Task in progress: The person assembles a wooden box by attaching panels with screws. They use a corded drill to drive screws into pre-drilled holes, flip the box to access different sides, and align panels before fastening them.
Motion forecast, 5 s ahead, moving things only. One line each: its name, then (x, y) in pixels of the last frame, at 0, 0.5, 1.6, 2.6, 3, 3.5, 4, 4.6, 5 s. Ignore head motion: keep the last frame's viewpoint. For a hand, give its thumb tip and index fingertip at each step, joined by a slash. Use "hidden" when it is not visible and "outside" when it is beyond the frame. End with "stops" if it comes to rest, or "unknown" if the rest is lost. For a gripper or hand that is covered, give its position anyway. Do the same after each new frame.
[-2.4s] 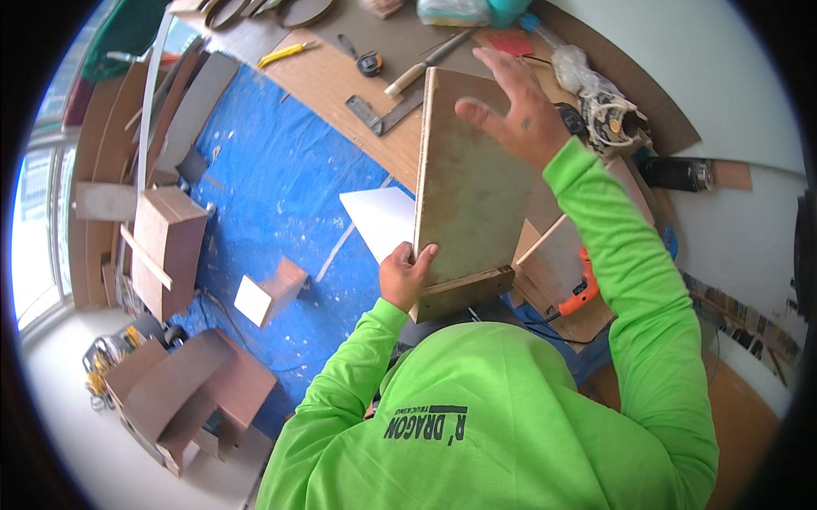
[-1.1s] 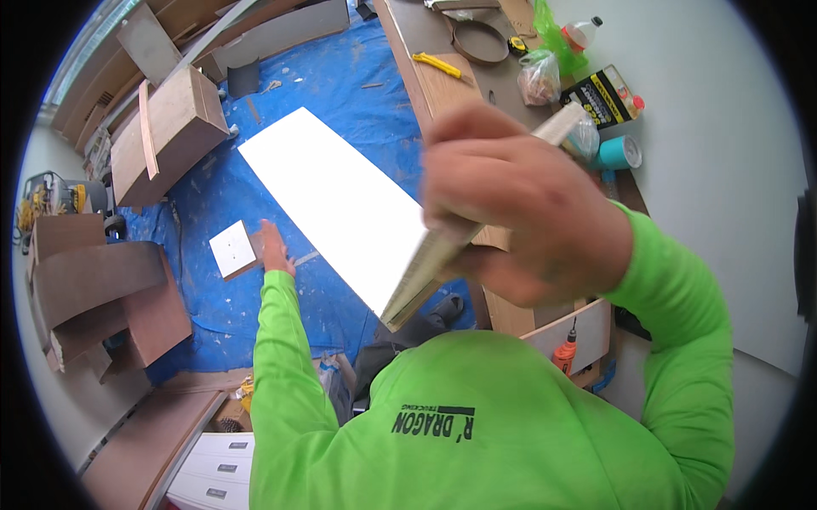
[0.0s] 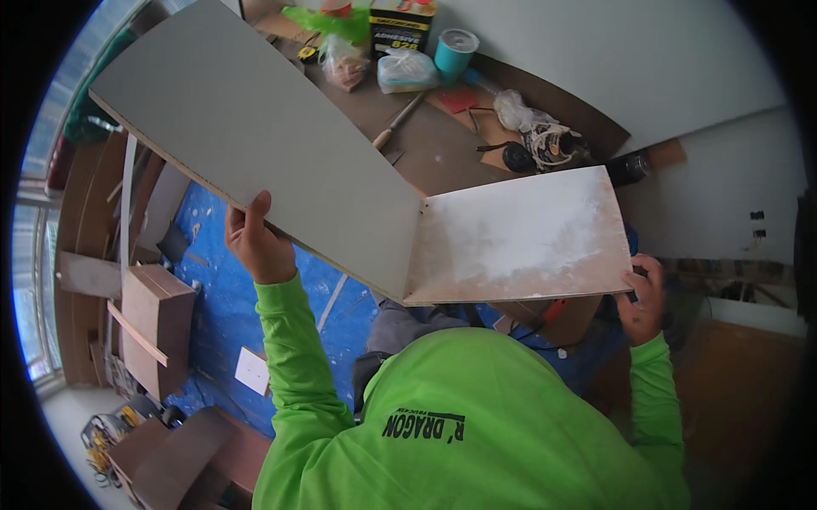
L-shaped plywood panel assembly: (351, 198) (408, 180) (406, 174) (369, 187) (366, 188) (357, 171) (361, 164) (343, 169) (357, 156)
orange corded drill: (554, 310) (554, 310) (554, 310) (569, 273) (572, 272) (569, 273) (574, 269) (605, 199) (483, 160)
left hand: (261, 195)/(256, 180) (313, 119)/(311, 113) (341, 162)/(322, 145) (271, 151)/(261, 140) (272, 155)/(261, 141) (276, 164)/(264, 152) (292, 179)/(286, 169) (298, 199)/(290, 186) (332, 176)/(324, 166)
right hand: (621, 289)/(627, 275) (586, 283)/(595, 267) (561, 301)/(573, 299) (545, 291)/(557, 294) (543, 287)/(558, 291) (542, 287)/(545, 287) (553, 293)/(552, 287) (605, 236)/(605, 216) (499, 189)/(495, 173)

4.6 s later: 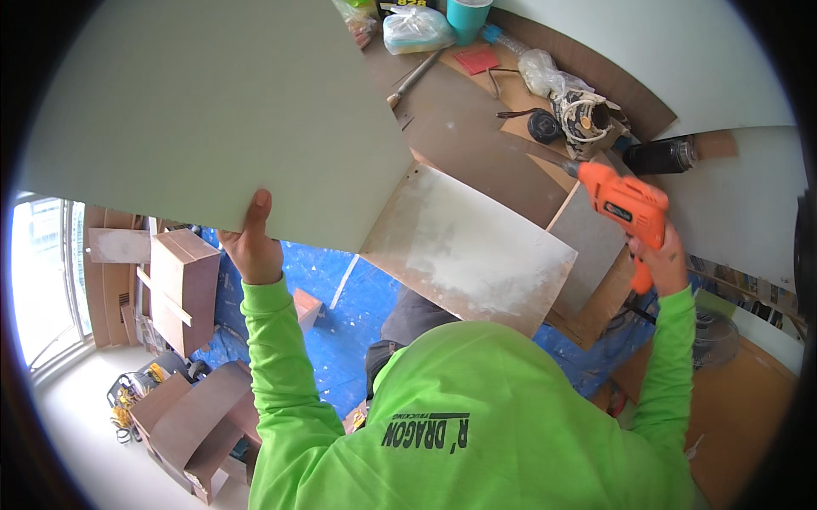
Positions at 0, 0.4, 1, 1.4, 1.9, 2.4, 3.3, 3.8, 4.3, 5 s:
L-shaped plywood panel assembly: (306, 153) (311, 142) (283, 175) (239, 256) (222, 255) (259, 288) (282, 291) (285, 291) (286, 292) (296, 286)
orange corded drill: (628, 208) (481, 145) (490, 154) (489, 146) (489, 133) (390, 163) (342, 176) (345, 165) (338, 184) (347, 189)
left hand: (259, 191)/(249, 179) (286, 168)/(276, 158) (281, 233)/(267, 220) (222, 314)/(209, 301) (275, 299)/(267, 287) (336, 326)/(332, 324) (354, 323)/(357, 324) stops
right hand: (634, 239)/(638, 212) (506, 168)/(503, 148) (508, 181)/(510, 159) (512, 175)/(514, 149) (521, 170)/(510, 132) (418, 180)/(413, 155) (360, 191)/(359, 166) (362, 170)/(357, 143) (360, 180)/(339, 164) (369, 183)/(348, 171)

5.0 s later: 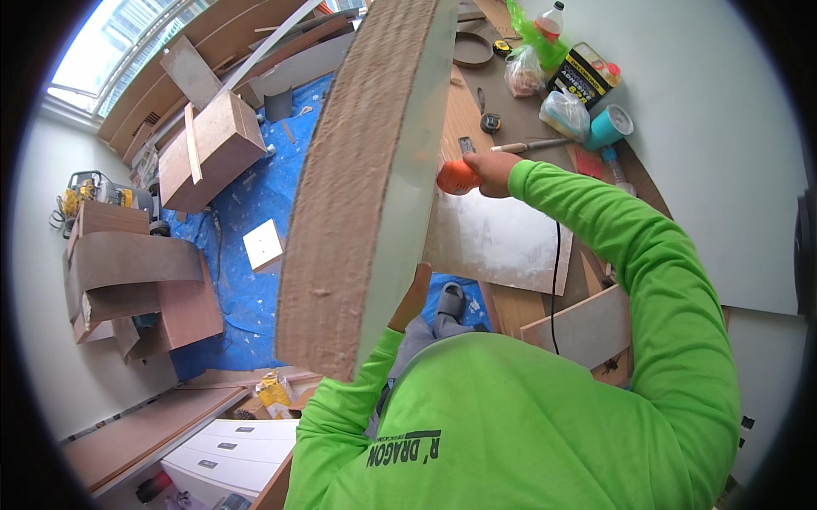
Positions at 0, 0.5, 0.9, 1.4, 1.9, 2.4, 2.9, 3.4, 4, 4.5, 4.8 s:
L-shaped plywood panel assembly: (398, 204) (395, 201) (395, 206) (411, 204) (448, 215) (403, 192) (386, 188) (371, 185) (387, 186) (365, 193) (358, 196)
orange corded drill: (458, 177) (455, 162) (447, 162) (457, 160) (509, 182) (486, 153) (513, 151) (634, 274) (613, 338) (599, 339) (597, 338)
left hand: (419, 264)/(421, 265) (417, 267)/(419, 268) (416, 269)/(419, 270) (419, 270)/(422, 272) (432, 272)/(434, 273) (419, 268)/(423, 269) (416, 268)/(420, 268) (415, 268)/(416, 267) (400, 266)/(402, 266) (408, 273)/(408, 275) (411, 273)/(414, 275)
right hand: (482, 185)/(472, 166) (456, 182)/(469, 172) (461, 191)/(473, 173) (464, 188)/(475, 178) (470, 182)/(479, 176) (477, 184)/(481, 177) (502, 179)/(496, 168) (606, 297)/(597, 288) (585, 361)/(581, 350) (576, 360)/(572, 362) (577, 358)/(570, 367)

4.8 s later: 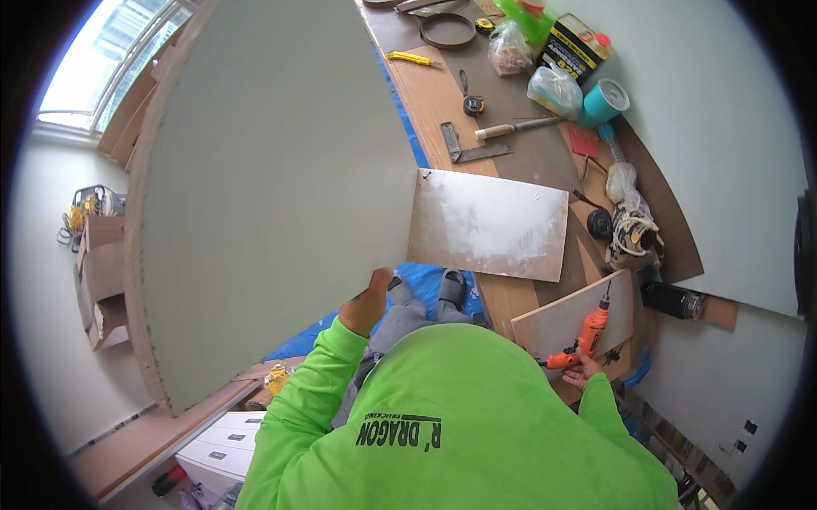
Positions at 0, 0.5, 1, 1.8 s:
L-shaped plywood panel assembly: (325, 198) (352, 205) (334, 199) (330, 204)
orange corded drill: (591, 334) (584, 337) (552, 363) (552, 363)
right hand: (577, 349)/(571, 357) (584, 326)/(586, 352) (551, 262)/(572, 256) (545, 257)/(567, 259)

